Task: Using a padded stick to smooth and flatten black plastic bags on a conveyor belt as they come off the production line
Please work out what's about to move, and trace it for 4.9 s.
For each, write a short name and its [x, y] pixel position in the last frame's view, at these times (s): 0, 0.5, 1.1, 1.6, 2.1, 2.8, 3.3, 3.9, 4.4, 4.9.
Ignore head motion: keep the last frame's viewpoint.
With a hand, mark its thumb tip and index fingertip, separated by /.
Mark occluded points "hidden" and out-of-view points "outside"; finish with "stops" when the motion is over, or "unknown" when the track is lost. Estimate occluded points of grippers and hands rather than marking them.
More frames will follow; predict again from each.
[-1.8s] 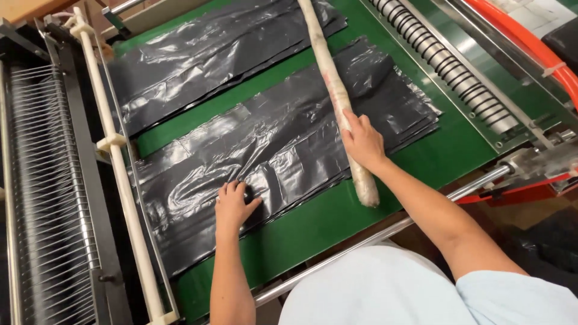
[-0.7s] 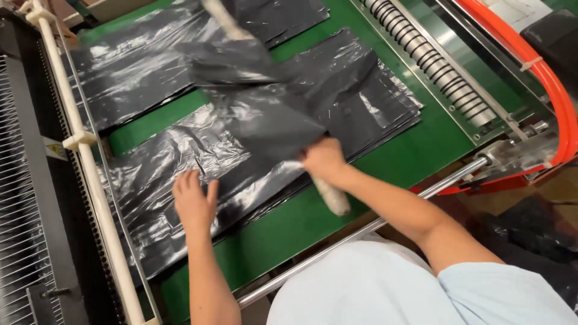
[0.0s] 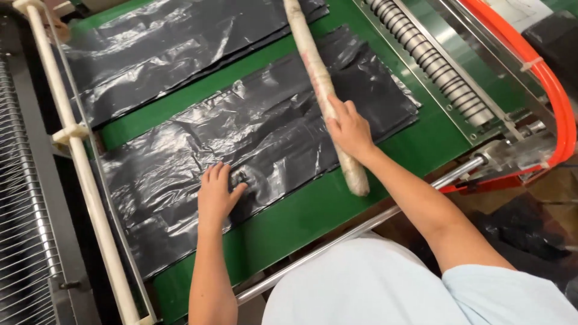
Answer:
padded white stick: [322, 86] [128, 193] [319, 88] [318, 91] [156, 175] [315, 88] [300, 94] [133, 184] [162, 164] [159, 162]
left hand: [244, 186]/[229, 168] [117, 208]/[94, 201] [229, 185]/[211, 170] [249, 194]/[236, 175] [160, 198]/[136, 181] [227, 184]/[209, 172] [224, 183]/[207, 167] [129, 205]/[123, 196] [173, 178]/[163, 178] [178, 181]/[171, 177]
right hand: [330, 122]/[329, 97] [223, 229]/[200, 212] [328, 123]/[325, 100] [329, 129]/[326, 104] [243, 216]/[223, 201] [327, 125]/[324, 101] [310, 135]/[309, 109] [239, 225]/[215, 210] [249, 215]/[232, 193] [254, 207]/[233, 194]

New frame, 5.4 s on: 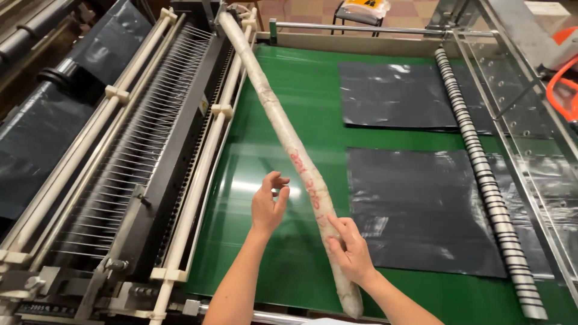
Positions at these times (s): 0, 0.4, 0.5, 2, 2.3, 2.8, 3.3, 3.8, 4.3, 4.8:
padded white stick: [296, 153] [293, 164] [272, 156] [449, 175] [452, 176] [378, 159] [298, 151] [456, 184] [374, 157] [269, 152]
left hand: [286, 188]/[280, 175] [273, 183]/[266, 170] [266, 182]/[256, 164] [327, 247]/[326, 234] [328, 247]/[326, 234] [315, 200]/[308, 182] [268, 179]/[264, 168] [316, 234]/[312, 217] [298, 193]/[292, 178] [260, 178]/[257, 170]
right hand: [332, 239]/[329, 217] [325, 244]/[321, 221] [318, 245]/[311, 222] [446, 211]/[457, 199] [442, 218]/[457, 204] [372, 219]/[380, 197] [319, 228]/[323, 215] [438, 218]/[447, 202] [371, 212]/[378, 204] [309, 237]/[302, 215]

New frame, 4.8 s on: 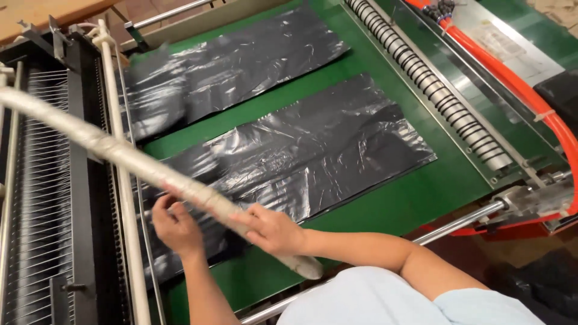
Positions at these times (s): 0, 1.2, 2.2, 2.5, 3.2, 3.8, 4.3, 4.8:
padded white stick: [163, 177] [201, 157] [348, 115] [341, 118] [170, 187] [361, 113] [373, 112] [326, 130]
black plastic bag: hidden hidden hidden hidden hidden [261, 169] [256, 168] [273, 162]
left hand: [174, 204]/[170, 196] [177, 202]/[165, 188] [254, 204]/[241, 193] [259, 209]/[250, 203] [173, 205]/[154, 194] [261, 205]/[246, 190] [298, 193]/[298, 197] [321, 179]/[321, 178]
right hand: [248, 232]/[230, 216] [265, 218]/[255, 196] [357, 158]/[356, 137] [348, 160]/[348, 137] [247, 237]/[229, 218] [369, 153]/[368, 130] [386, 157]/[386, 130] [345, 169]/[341, 142]

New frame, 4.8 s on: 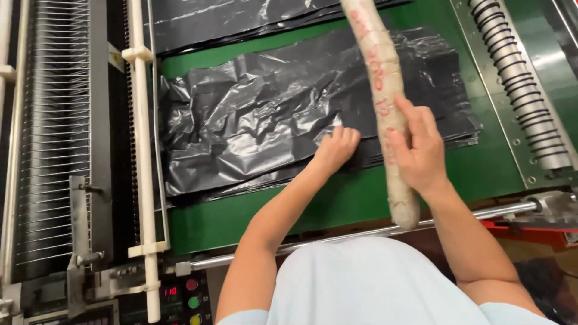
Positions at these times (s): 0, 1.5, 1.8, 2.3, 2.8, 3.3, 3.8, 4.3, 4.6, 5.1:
padded white stick: [384, 81] [320, 52] [179, 128] [356, 65] [386, 54] [215, 61] [263, 73] [398, 53] [376, 56] [197, 119]
left hand: [350, 137]/[350, 136] [271, 144]/[261, 127] [182, 154]/[172, 131] [256, 144]/[241, 129] [274, 151]/[263, 134] [194, 155]/[154, 130] [240, 136]/[225, 120] [288, 156]/[274, 141] [272, 146]/[263, 117] [122, 176]/[154, 121]
right hand: [392, 131]/[398, 99] [343, 139]/[343, 122] [273, 192]/[256, 174] [362, 119]/[365, 102] [387, 108]/[393, 86] [307, 170]/[296, 146] [306, 140]/[313, 133] [391, 109]/[398, 86] [380, 110]/[384, 87] [290, 183]/[276, 162]

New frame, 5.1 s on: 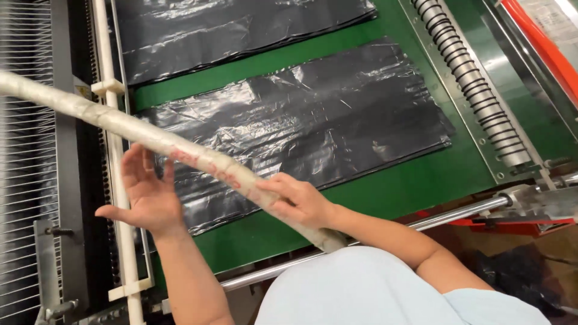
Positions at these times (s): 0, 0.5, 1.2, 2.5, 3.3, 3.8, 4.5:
padded white stick: [176, 149] [291, 89] [356, 85] [369, 95] [250, 86] [241, 108] [294, 105]
left hand: [99, 214]/[132, 154] [250, 173]/[233, 154] [262, 179]/[250, 165] [269, 186]/[254, 165] [206, 169]/[180, 145] [225, 162]/[208, 147] [237, 167]/[235, 161]
right hand: [275, 203]/[259, 184] [306, 155]/[303, 138] [358, 121]/[362, 99] [373, 131]/[376, 108] [317, 174]/[310, 147] [301, 170]/[293, 145] [315, 148]/[320, 121]

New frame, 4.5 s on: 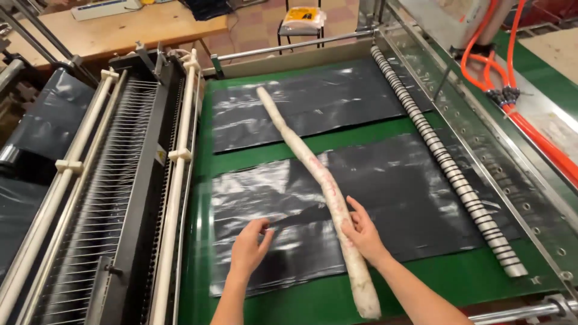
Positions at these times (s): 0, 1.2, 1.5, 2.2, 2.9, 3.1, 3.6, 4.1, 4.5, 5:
padded white stick: [326, 182] [223, 201] [283, 177] [397, 171] [385, 172] [362, 171] [213, 201] [384, 166] [390, 169] [343, 172]
black plastic bag: hidden hidden hidden hidden hidden hidden [255, 207] [297, 208] [299, 211] [311, 215]
left hand: [271, 232]/[270, 226] [236, 232]/[225, 213] [271, 229]/[260, 218] [311, 258]/[314, 258] [312, 276]/[312, 267] [307, 252]/[305, 238] [221, 224]/[211, 216] [290, 250]/[282, 231] [301, 263]/[305, 257] [304, 258]/[297, 253]
right hand: [343, 223]/[348, 199] [292, 271]/[281, 249] [316, 231]/[315, 216] [398, 209]/[402, 189] [390, 214]/[395, 190] [370, 217]/[372, 191] [272, 267]/[258, 243] [392, 208]/[392, 188] [398, 210]/[398, 187] [353, 217]/[354, 192]

